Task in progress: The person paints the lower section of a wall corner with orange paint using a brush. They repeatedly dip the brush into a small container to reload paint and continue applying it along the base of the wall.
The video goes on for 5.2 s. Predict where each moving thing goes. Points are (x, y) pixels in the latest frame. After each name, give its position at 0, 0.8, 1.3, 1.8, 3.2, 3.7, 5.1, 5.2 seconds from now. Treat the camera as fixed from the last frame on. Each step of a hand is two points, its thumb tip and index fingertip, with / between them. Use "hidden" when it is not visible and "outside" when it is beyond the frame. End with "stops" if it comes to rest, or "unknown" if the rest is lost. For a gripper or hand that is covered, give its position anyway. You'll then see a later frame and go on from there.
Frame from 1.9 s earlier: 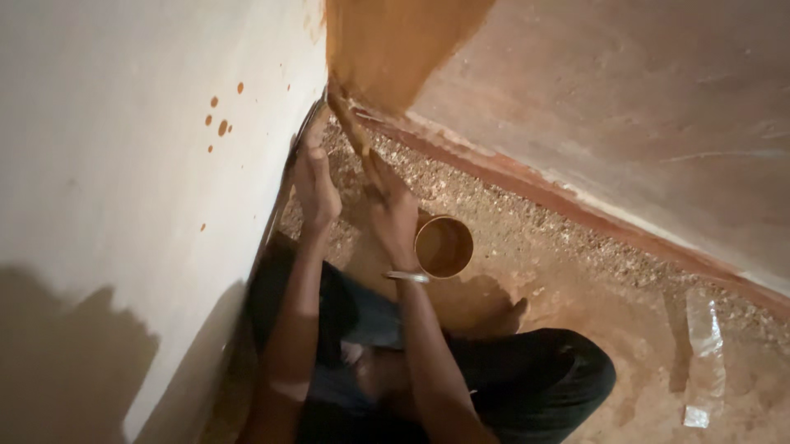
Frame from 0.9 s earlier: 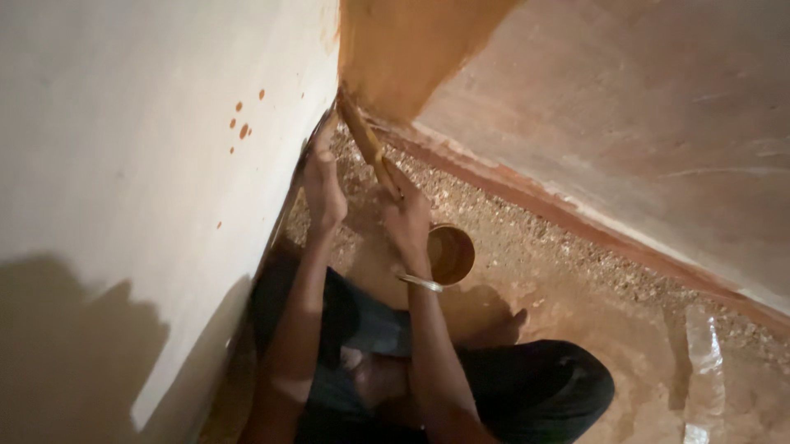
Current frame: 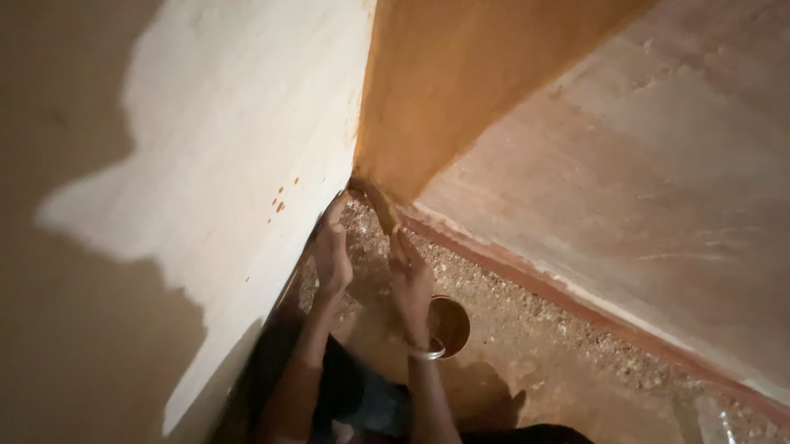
wooden-handled paintbrush: (386, 217) (379, 219) (383, 213) (381, 214) (362, 222) (371, 201) (400, 167) (382, 187)
right hand: (392, 254)/(397, 229) (384, 252)/(391, 224) (385, 250)/(397, 220) (383, 249)/(390, 229) (365, 258)/(364, 244) (379, 240)/(373, 211) (398, 227)/(396, 210) (386, 232)/(387, 210)

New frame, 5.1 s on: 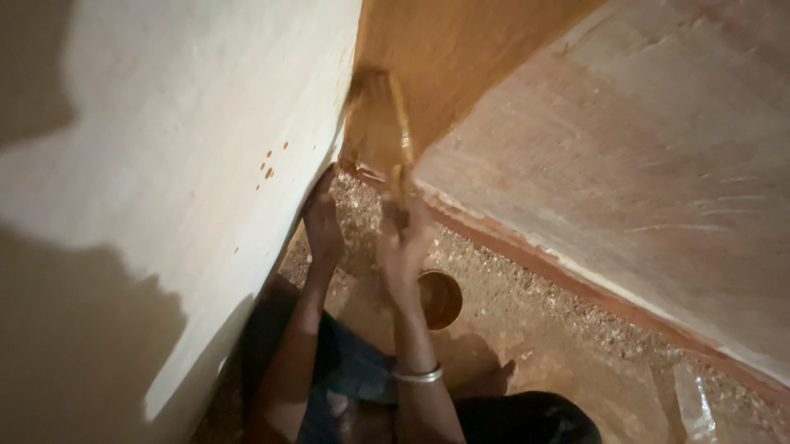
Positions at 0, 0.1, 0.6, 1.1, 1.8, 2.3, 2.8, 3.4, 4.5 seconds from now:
wooden-handled paintbrush: (393, 138) (374, 160) (374, 179) (368, 172) (389, 156) (371, 178) (359, 205) (397, 143) (358, 208)
right hand: (391, 200)/(389, 183) (379, 206)/(379, 183) (390, 213)/(378, 192) (373, 214)/(375, 192) (385, 222)/(398, 193) (374, 230)/(384, 204) (362, 241)/(368, 211) (391, 211)/(401, 181) (355, 240)/(363, 214)

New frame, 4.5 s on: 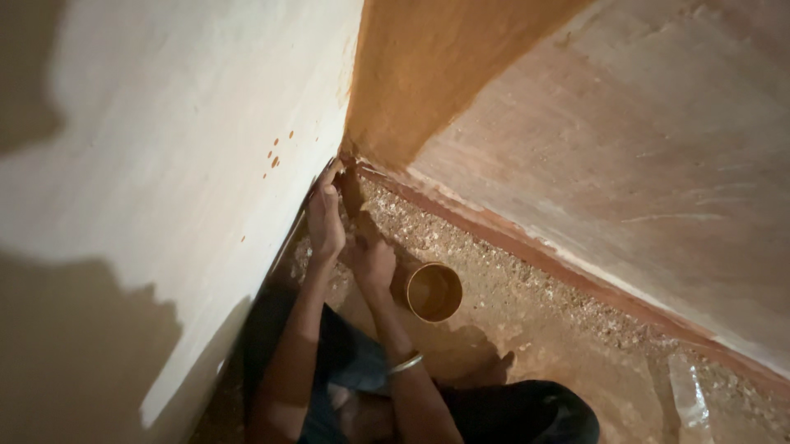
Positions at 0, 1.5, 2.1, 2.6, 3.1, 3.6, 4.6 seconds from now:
wooden-handled paintbrush: (357, 202) (359, 190) (392, 140) (360, 174) (363, 176) (458, 291) (433, 292)
left hand: (327, 190)/(333, 164) (327, 189)/(336, 164) (334, 185)/(336, 162) (329, 186)/(335, 164) (328, 187)/(333, 162) (396, 252)/(396, 242) (397, 259)/(395, 245)
right hand: (354, 233)/(362, 208) (367, 231)/(370, 207) (389, 205)/(400, 177) (364, 215)/(364, 189) (373, 222)/(376, 197) (480, 320)/(478, 302) (456, 314)/(453, 304)

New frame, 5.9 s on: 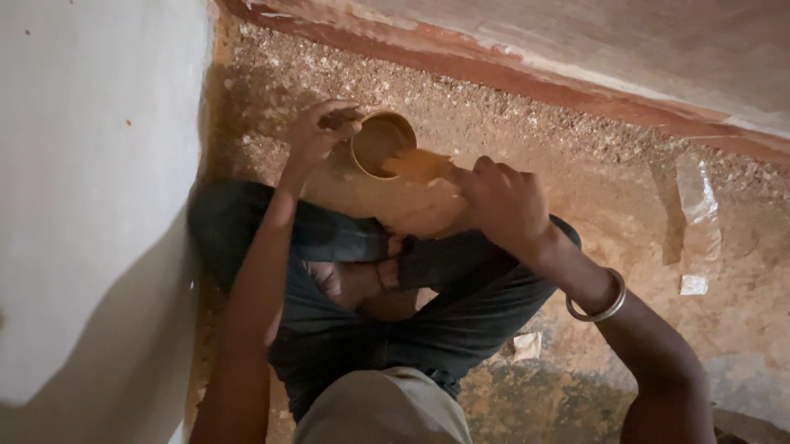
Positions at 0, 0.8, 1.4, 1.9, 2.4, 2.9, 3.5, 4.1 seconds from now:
wooden-handled paintbrush: (423, 165) (421, 150) (438, 146) (422, 151) (415, 144) (429, 150) (418, 161) (414, 159)
right hand: (452, 193)/(451, 169) (458, 145)/(456, 151) (476, 147)/(479, 151) (457, 164)/(452, 152) (461, 156)/(462, 156) (472, 165)/(475, 163) (454, 193)/(453, 170) (448, 202)/(448, 174)

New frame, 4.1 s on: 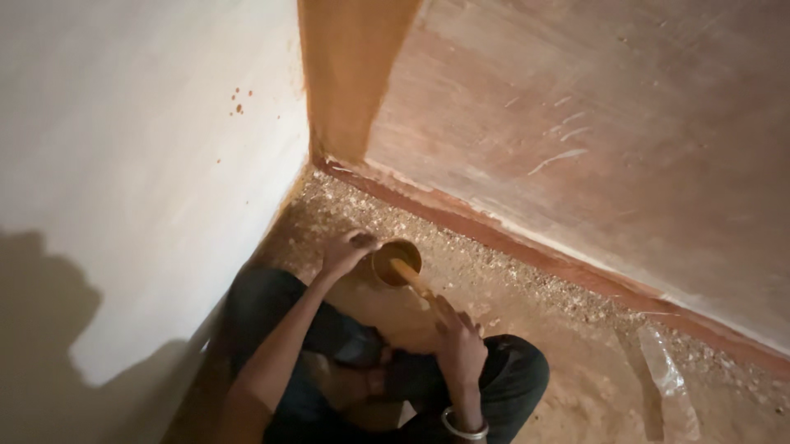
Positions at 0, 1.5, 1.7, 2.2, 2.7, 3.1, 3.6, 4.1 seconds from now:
wooden-handled paintbrush: (416, 282) (336, 190) (346, 197) (354, 203) (332, 194) (333, 194) (320, 207) (327, 205)
left hand: (384, 241)/(377, 236) (308, 175)/(303, 146) stops
right hand: (440, 323)/(442, 299) (341, 214)/(348, 204) (341, 222)/(350, 214) (349, 223)/(360, 212) (336, 215)/(337, 206) (337, 208)/(336, 196) (323, 223)/(334, 216) (329, 224)/(333, 214)

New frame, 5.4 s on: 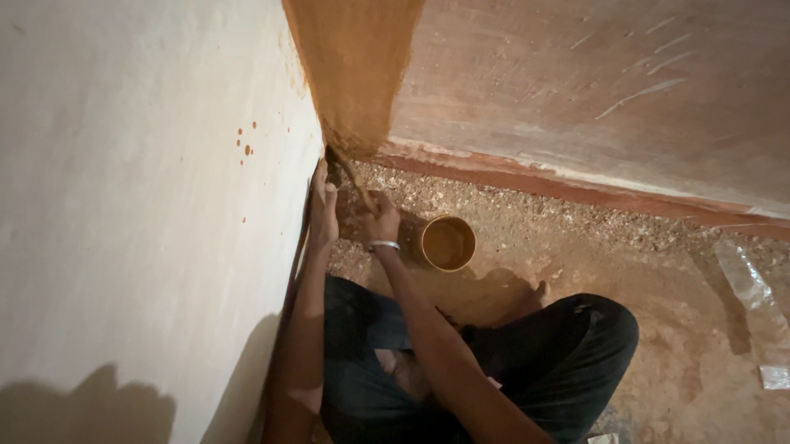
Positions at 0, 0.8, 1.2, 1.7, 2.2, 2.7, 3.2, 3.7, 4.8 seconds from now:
wooden-handled paintbrush: (357, 181) (351, 186) (347, 173) (353, 169) (352, 182) (400, 204) (349, 191) (380, 191) (352, 193)
right hand: (370, 203)/(366, 183) (360, 208)/(361, 193) (351, 167)/(365, 175) (364, 198)/(370, 179) (365, 206)/(368, 182) (378, 211)/(404, 205) (354, 210)/(364, 187) (369, 216)/(390, 191) (355, 218)/(364, 184)

